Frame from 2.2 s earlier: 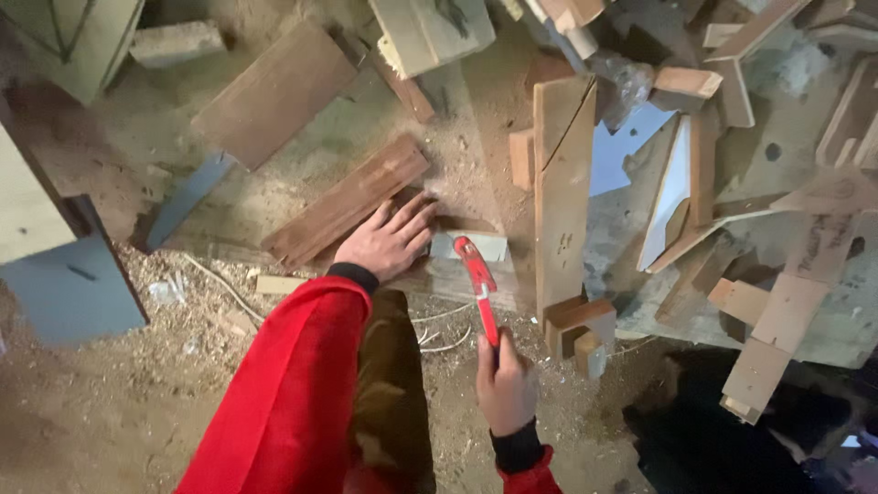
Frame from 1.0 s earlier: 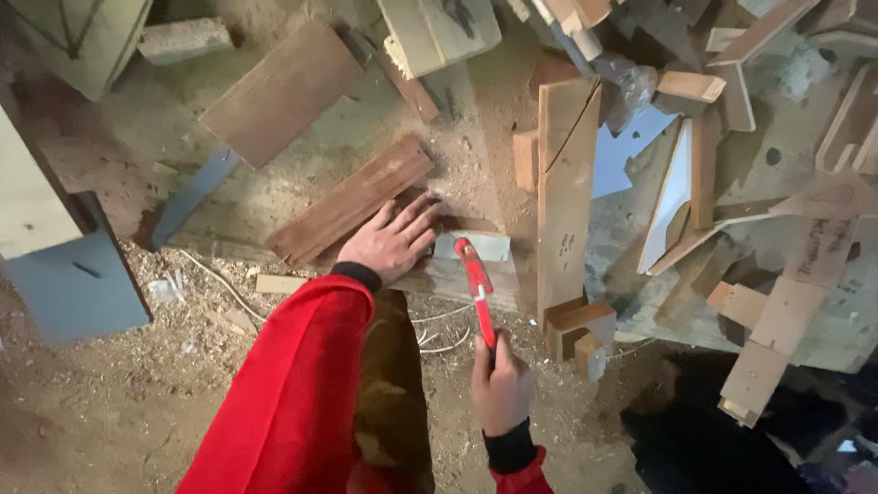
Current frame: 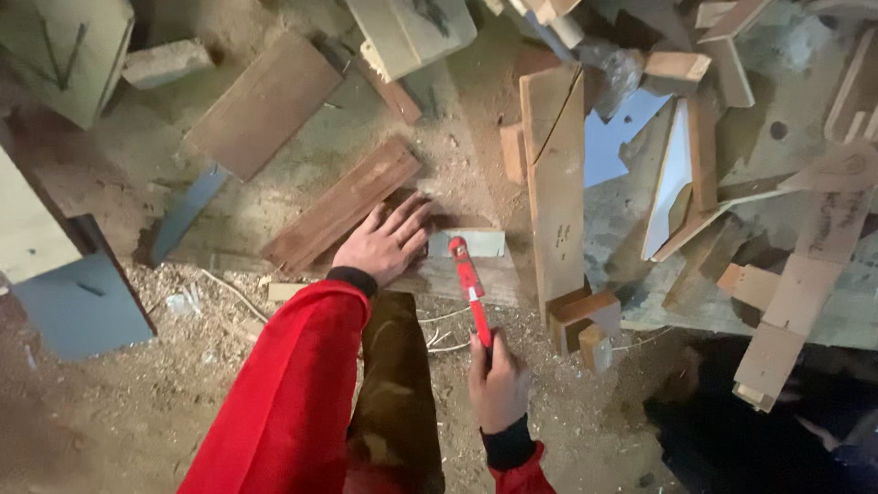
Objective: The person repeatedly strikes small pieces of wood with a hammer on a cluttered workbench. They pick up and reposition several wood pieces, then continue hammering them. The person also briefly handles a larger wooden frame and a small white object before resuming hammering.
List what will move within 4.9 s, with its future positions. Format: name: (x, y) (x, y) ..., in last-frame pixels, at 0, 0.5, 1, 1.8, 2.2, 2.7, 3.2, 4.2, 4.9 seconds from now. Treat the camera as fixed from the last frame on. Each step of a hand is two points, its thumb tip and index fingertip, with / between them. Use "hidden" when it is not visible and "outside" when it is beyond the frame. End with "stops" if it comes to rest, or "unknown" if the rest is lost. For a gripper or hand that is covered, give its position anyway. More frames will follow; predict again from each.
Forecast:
red claw hammer: (473, 294) (472, 294) (472, 278) (463, 278) (452, 277) (448, 278) (438, 296) (435, 271) (448, 265)
left hand: (407, 255)/(421, 229) (409, 249)/(425, 224) (406, 245)/(416, 222) (410, 246)/(416, 217) (401, 255)/(414, 218) (405, 243)/(415, 213) (399, 237)/(413, 214) (398, 229)/(407, 205) (396, 236)/(404, 199)
right hand: (475, 339)/(484, 340) (477, 344)/(488, 343) (473, 331)/(482, 331) (466, 325)/(471, 324) (459, 330)/(467, 328) (455, 325)/(463, 322) (449, 340)/(461, 339) (451, 318)/(468, 312) (457, 315)/(469, 310)

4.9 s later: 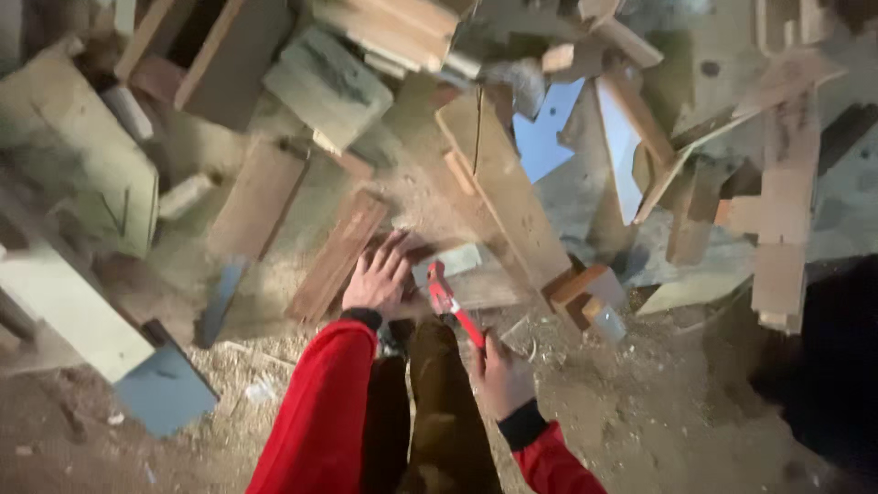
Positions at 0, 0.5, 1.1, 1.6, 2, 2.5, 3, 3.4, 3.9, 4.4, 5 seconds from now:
red claw hammer: (453, 306) (450, 310) (453, 310) (450, 310) (445, 310) (446, 318) (443, 310) (441, 339) (447, 305) (446, 305) (452, 298)

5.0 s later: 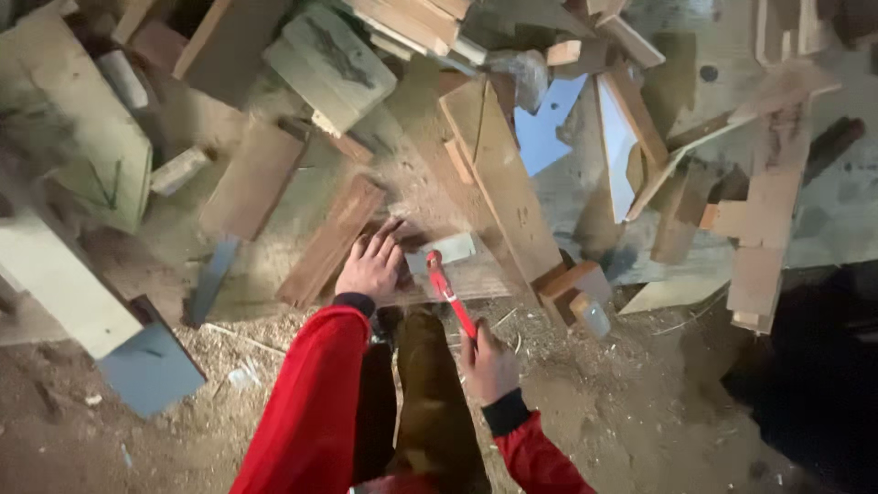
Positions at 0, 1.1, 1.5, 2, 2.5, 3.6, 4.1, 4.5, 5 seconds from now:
red claw hammer: (449, 294) (443, 314) (446, 303) (450, 303) (454, 295) (477, 233) (479, 232) (474, 230) (469, 228)
left hand: (403, 285)/(396, 256) (403, 285)/(401, 256) (399, 281)/(400, 255) (399, 277)/(404, 257) (399, 272)/(399, 252) (402, 264)/(410, 234) (419, 276)/(410, 231) (426, 268)/(414, 243) (423, 266)/(420, 244)
right hand: (464, 335)/(476, 331) (461, 346)/(474, 330) (462, 341)/(473, 332) (466, 344)/(473, 343) (463, 329)/(469, 328) (510, 257)/(504, 257) (517, 249)/(516, 255) (517, 239)/(527, 248) (513, 239)/(515, 239)

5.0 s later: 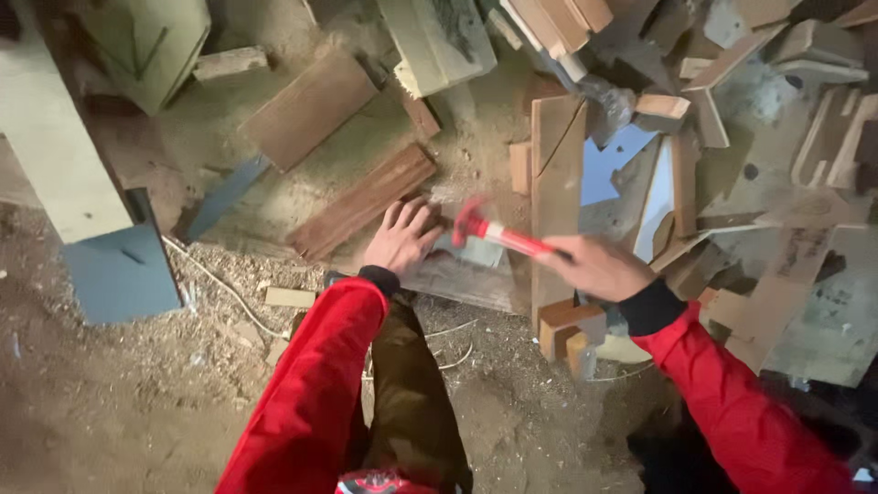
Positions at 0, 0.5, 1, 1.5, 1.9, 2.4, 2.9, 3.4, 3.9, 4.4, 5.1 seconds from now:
red claw hammer: (502, 236) (507, 220) (501, 249) (507, 220) (505, 220) (507, 212) (506, 269) (478, 284) (483, 271) (505, 286) (487, 283)
left hand: (434, 256)/(438, 233) (442, 260)/(439, 230) (429, 248)/(437, 224) (444, 254)/(441, 224) (433, 252)/(439, 229) (442, 257)/(438, 227) (413, 252)/(430, 225) (426, 242)/(434, 224) (440, 256)/(438, 218) (454, 253)/(445, 221) (444, 254)/(437, 221)
right hand: (546, 262)/(542, 261) (543, 252)/(538, 245) (535, 273)/(526, 260) (545, 243)/(544, 236) (551, 249)/(547, 248) (541, 238)/(538, 226) (518, 309)/(520, 300) (475, 327)/(473, 333) (480, 317)/(467, 324) (502, 335)/(487, 350) (486, 321)/(482, 324)

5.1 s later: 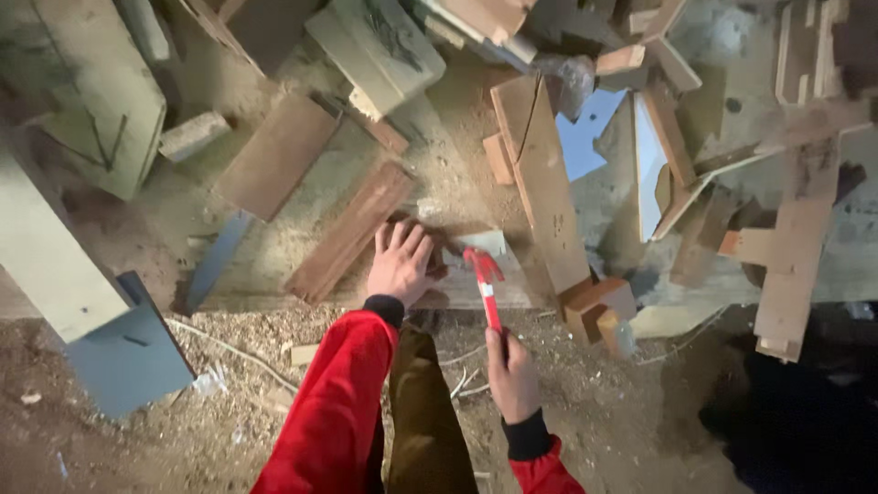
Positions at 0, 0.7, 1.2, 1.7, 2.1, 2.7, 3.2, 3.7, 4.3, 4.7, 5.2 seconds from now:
red claw hammer: (487, 292) (480, 289) (480, 290) (476, 283) (486, 286) (471, 282) (475, 280) (480, 285) (475, 287) (469, 284) (467, 284)
left hand: (441, 272)/(428, 241) (427, 255)/(429, 233) (442, 262)/(425, 230) (438, 261)/(425, 230) (445, 263)/(427, 232) (418, 252)/(422, 228) (420, 247)/(422, 227) (441, 264)/(428, 230) (422, 245)/(423, 227) (442, 260)/(428, 225) (430, 267)/(424, 228)
right hand: (493, 331)/(491, 335) (488, 330)/(485, 342) (481, 325)/(478, 335) (481, 323)/(480, 333) (489, 327)/(479, 341) (475, 323)/(475, 331) (481, 320)/(477, 333) (483, 328)/(479, 333) (479, 321)/(477, 330) (465, 326)/(464, 336) (458, 308)/(470, 331)

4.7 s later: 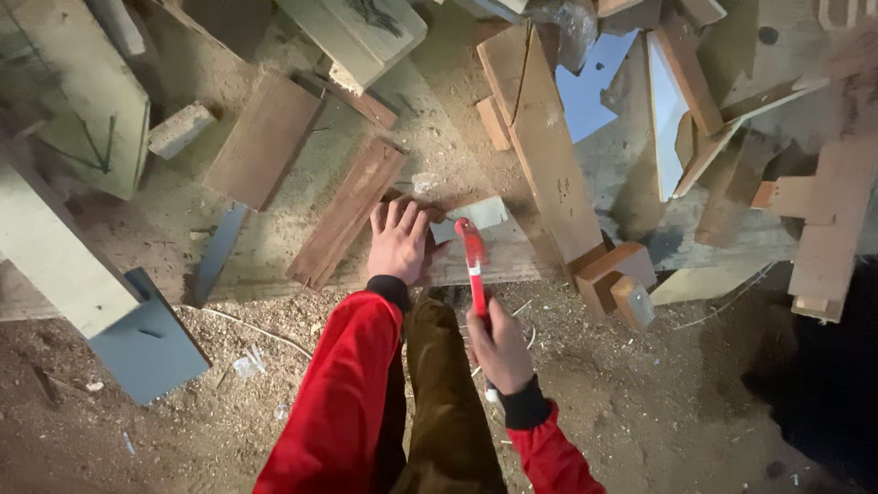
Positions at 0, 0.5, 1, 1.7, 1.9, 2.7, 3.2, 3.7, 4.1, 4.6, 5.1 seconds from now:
red claw hammer: (475, 270) (472, 271) (481, 269) (481, 270) (479, 272) (483, 288) (506, 336) (556, 333) (509, 353) (245, 418) (353, 371)
small pale wood piece: (469, 218) (469, 218) (469, 218) (469, 218) (469, 218) (469, 218) (464, 225) (412, 267) outside outside outside
left hand: (445, 246)/(427, 211) (436, 253)/(426, 213) (426, 234)/(423, 212) (444, 249)/(422, 217) (445, 250)/(423, 219) (425, 247)/(427, 221) (449, 255)/(431, 221) (393, 304)/(384, 265) outside/(255, 488) outside (106, 443)/(93, 412)
right hand: (472, 315)/(473, 324) (463, 297)/(478, 318) (471, 296)/(482, 313) (471, 294)/(482, 315) (470, 297)/(481, 320) (474, 314)/(481, 306) (489, 370)/(489, 388) (526, 365)/(525, 379) (474, 426)/(470, 389) outside/(279, 482) (383, 453)/(392, 410)

